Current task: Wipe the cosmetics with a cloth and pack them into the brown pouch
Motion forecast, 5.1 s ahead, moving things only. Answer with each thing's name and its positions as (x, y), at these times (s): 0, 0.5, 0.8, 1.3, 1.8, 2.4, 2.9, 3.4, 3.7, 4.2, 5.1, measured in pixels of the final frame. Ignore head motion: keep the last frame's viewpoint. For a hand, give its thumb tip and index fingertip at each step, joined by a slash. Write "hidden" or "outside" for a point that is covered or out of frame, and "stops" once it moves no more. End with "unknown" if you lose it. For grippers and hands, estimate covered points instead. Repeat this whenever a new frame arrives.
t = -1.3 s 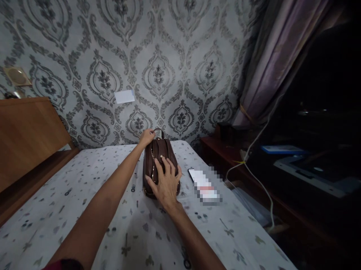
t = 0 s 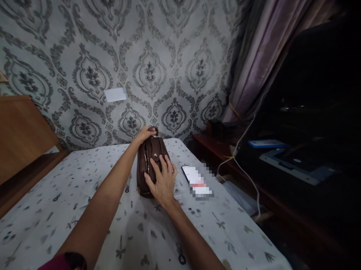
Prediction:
left hand: (155, 133)/(155, 135) (146, 136)/(143, 138) (147, 136)/(145, 139) (158, 136)/(154, 135) (159, 133)/(156, 135) (152, 136)/(151, 137) (147, 137)/(143, 142) (148, 140)/(145, 145) (157, 137)/(156, 137) (161, 136)/(157, 139) (150, 142)/(144, 144)

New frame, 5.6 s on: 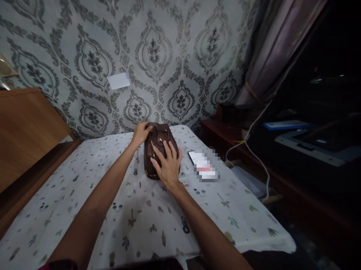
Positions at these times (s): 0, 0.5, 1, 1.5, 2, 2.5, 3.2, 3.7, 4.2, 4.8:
left hand: (151, 127)/(150, 130) (152, 125)/(151, 131) (153, 128)/(152, 134) (153, 131)/(152, 137) (157, 132)/(158, 130) (166, 127)/(163, 127) stops
right hand: (153, 157)/(153, 147) (151, 158)/(153, 147) (151, 158)/(156, 146) (152, 158)/(157, 148) (154, 158)/(156, 148) (158, 158)/(163, 145) (159, 159)/(163, 146) (159, 159)/(164, 146) (159, 163)/(162, 150) (159, 161)/(162, 148)

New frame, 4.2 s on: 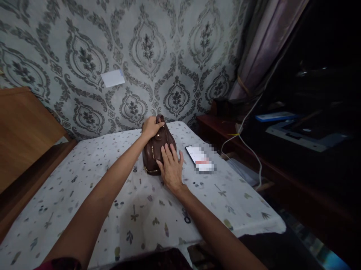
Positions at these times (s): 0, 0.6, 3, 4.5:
right hand: (158, 159)/(160, 146) (158, 157)/(160, 145) (150, 155)/(156, 142) (151, 154)/(152, 143)

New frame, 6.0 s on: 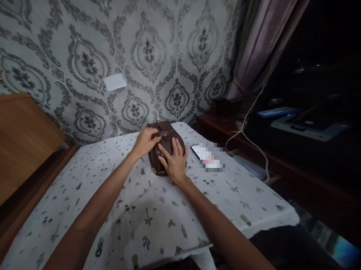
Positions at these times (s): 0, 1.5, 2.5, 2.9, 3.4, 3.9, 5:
left hand: (160, 137)/(159, 140) (174, 126)/(171, 130) (175, 127)/(172, 132) (176, 129)/(173, 133) (173, 132)/(170, 132) (161, 137)/(161, 137) (170, 135)/(171, 131)

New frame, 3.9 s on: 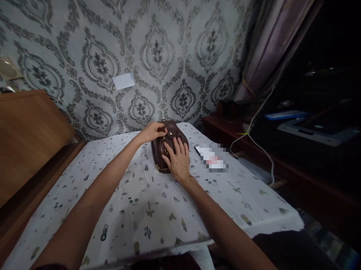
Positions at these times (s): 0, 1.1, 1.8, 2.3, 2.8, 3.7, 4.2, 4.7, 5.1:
left hand: (165, 135)/(166, 135) (174, 133)/(176, 129) (182, 130)/(180, 133) (182, 133)/(181, 135) (174, 134)/(173, 134) (162, 133)/(163, 135) (163, 134)/(164, 136) (163, 137)/(166, 137) (162, 139)/(166, 140)

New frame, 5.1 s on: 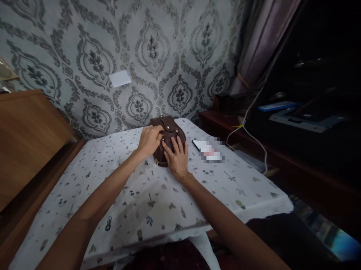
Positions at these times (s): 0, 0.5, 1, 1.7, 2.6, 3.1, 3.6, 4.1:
left hand: (160, 134)/(164, 134) (160, 135)/(164, 137) (161, 137)/(164, 138) (162, 138)/(164, 138) (175, 128)/(175, 126) (177, 132)/(177, 132) stops

